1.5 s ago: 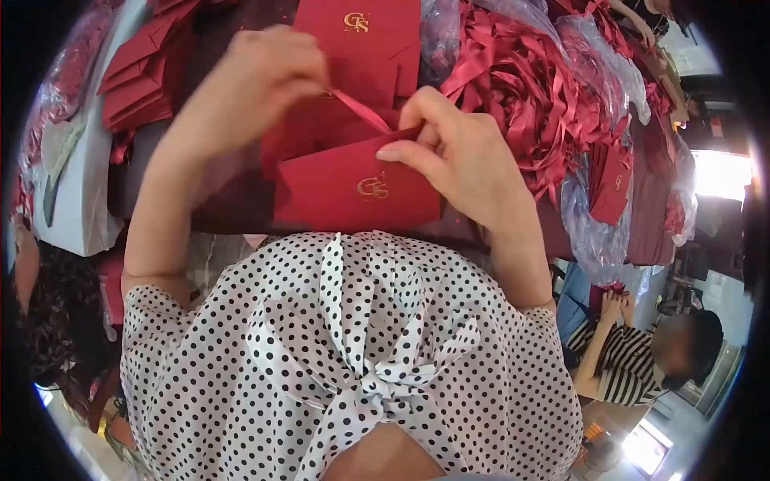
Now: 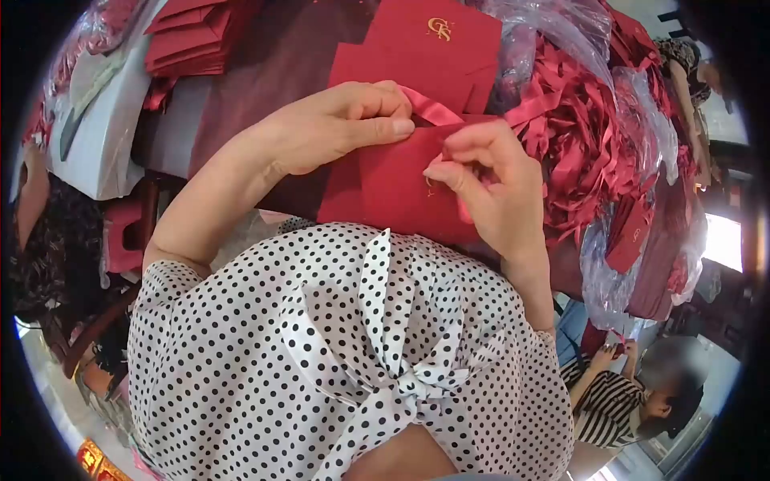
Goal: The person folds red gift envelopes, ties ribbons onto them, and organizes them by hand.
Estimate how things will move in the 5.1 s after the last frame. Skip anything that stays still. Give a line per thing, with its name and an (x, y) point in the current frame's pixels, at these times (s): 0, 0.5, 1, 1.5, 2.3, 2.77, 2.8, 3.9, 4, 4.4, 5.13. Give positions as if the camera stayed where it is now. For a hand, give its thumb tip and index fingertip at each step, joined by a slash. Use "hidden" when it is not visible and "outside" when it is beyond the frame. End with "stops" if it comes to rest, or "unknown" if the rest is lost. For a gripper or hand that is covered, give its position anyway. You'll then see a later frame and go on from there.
red paper gift bag with gold logo: (415, 183) (401, 183) (401, 185) (393, 199) (435, 206) (497, 203) (494, 201) (423, 156) (417, 159) (404, 173) (402, 190)
red satin ribbon: (430, 108) (416, 106) (424, 105) (412, 110) (429, 146) (420, 113) (419, 104) hidden hidden hidden hidden
red satin ribbon: hidden hidden hidden hidden hidden hidden hidden hidden hidden (498, 156) (466, 155)
left hand: (407, 131)/(378, 143) (404, 130)/(384, 144) (404, 144)/(379, 140) (390, 147)/(383, 146) (377, 91)/(368, 79) (401, 66)/(397, 72) (396, 62)/(393, 66) (436, 91)/(431, 82) (427, 92)/(421, 87) (423, 131)/(419, 122) (431, 142)/(432, 129)
right hand: (433, 174)/(436, 154) (422, 165)/(429, 155) (421, 164)/(432, 164) (420, 175)/(433, 160) (450, 213)/(459, 198) (467, 264)/(499, 247) (465, 261)/(499, 244) (542, 160)/(546, 157) (557, 154)/(565, 151) (472, 142)/(474, 136) (460, 151)/(468, 146)

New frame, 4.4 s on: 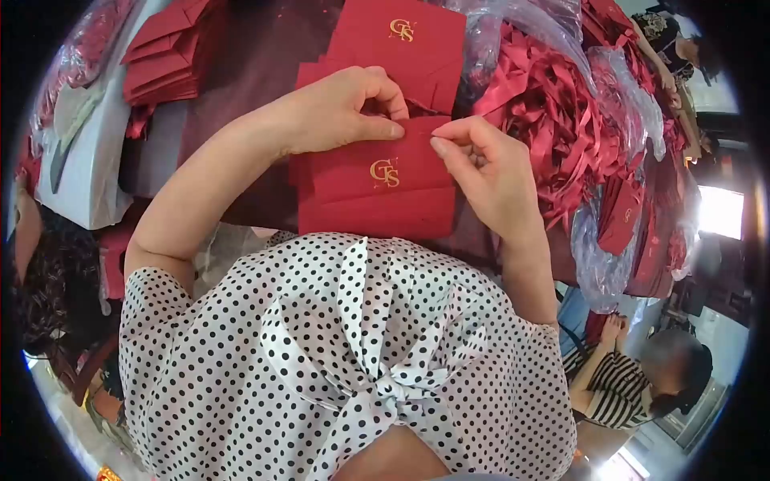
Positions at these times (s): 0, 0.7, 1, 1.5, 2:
red paper gift bag with gold logo: (383, 180) (380, 197) (378, 191) (382, 234) (400, 200)
red satin ribbon: (474, 156) (440, 158) (427, 159) (410, 134) (392, 109)
left hand: (398, 137)/(394, 129) (405, 148)/(405, 135) (400, 145)/(386, 148) (411, 161)/(414, 158) (337, 73)/(346, 56)
right hand: (447, 145)/(449, 138) (435, 154)/(442, 149) (421, 163)/(436, 148) (427, 172)/(445, 156) (441, 172)/(465, 156)

